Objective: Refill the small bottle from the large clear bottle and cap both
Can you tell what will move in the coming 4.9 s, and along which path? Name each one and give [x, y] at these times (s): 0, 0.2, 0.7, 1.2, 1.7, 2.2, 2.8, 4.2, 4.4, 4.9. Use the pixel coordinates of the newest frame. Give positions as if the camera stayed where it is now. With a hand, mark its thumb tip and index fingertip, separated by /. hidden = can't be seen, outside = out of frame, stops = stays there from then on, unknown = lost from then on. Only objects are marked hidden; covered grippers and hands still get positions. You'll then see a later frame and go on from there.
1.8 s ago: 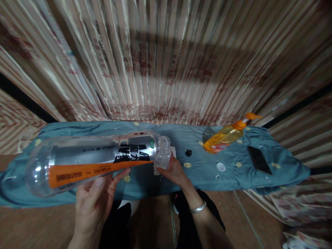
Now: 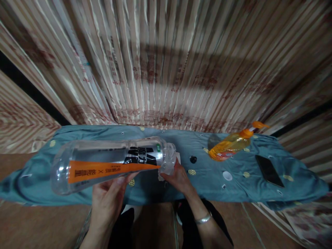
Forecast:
left hand: [124, 172]/[124, 170] [124, 173]/[123, 170] [131, 173]/[123, 173] [131, 170]/[123, 165] [132, 170]/[123, 165] [131, 170]/[124, 169] [132, 171]/[126, 172] [131, 168]/[123, 163] stops
right hand: [162, 173]/[167, 153] [162, 174]/[167, 152] [164, 175]/[167, 151] [164, 175]/[166, 152] [164, 175]/[167, 151] [164, 174]/[164, 158] stops

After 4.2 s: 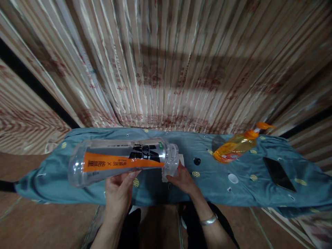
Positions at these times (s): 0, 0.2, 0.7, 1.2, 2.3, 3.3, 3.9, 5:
left hand: [137, 167]/[129, 164] [137, 168]/[130, 164] [137, 168]/[131, 164] [137, 168]/[130, 166] [140, 173]/[133, 169] [142, 168]/[133, 170] [143, 167]/[134, 168] [141, 168]/[131, 162]

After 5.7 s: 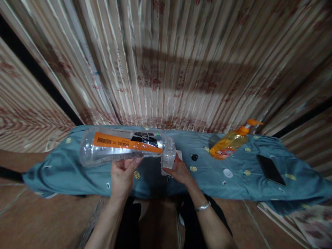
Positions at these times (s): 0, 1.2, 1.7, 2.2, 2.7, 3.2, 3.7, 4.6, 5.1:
left hand: [143, 156]/[135, 151] [143, 156]/[132, 144] [142, 155]/[133, 153] [143, 155]/[133, 149] [143, 155]/[133, 148] [142, 155]/[133, 149] [143, 155]/[133, 149] [144, 156]/[133, 150] [144, 156]/[133, 151]

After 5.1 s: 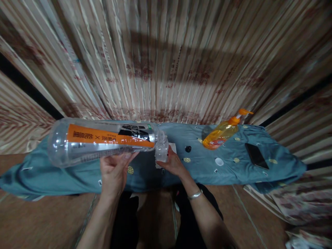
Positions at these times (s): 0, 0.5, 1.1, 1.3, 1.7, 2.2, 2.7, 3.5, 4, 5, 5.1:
left hand: [133, 151]/[122, 147] [133, 152]/[121, 147] [134, 152]/[122, 146] [134, 152]/[124, 149] [134, 151]/[126, 149] [134, 151]/[122, 141] [137, 153]/[126, 146] [137, 151]/[129, 150] [136, 151]/[127, 152] [138, 152]/[126, 146] [138, 152]/[126, 147]

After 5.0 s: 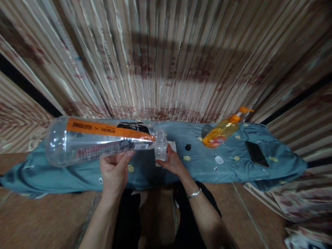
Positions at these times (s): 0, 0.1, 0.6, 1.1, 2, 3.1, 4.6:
left hand: [137, 150]/[125, 145] [137, 149]/[125, 145] [138, 149]/[126, 146] [138, 148]/[127, 147] [137, 149]/[126, 142] [135, 148]/[126, 149] [140, 147]/[125, 138]

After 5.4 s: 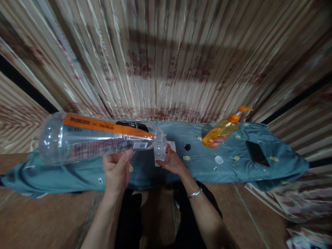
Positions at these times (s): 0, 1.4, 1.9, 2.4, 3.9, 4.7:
large clear bottle with orange label: [102, 138] [108, 133] [107, 131] [106, 133] [103, 134] [102, 132]
left hand: [135, 148]/[124, 142] [132, 146]/[123, 143] [131, 144]/[119, 135] [130, 145]/[119, 134] [131, 148]/[119, 148] [133, 147]/[126, 151]

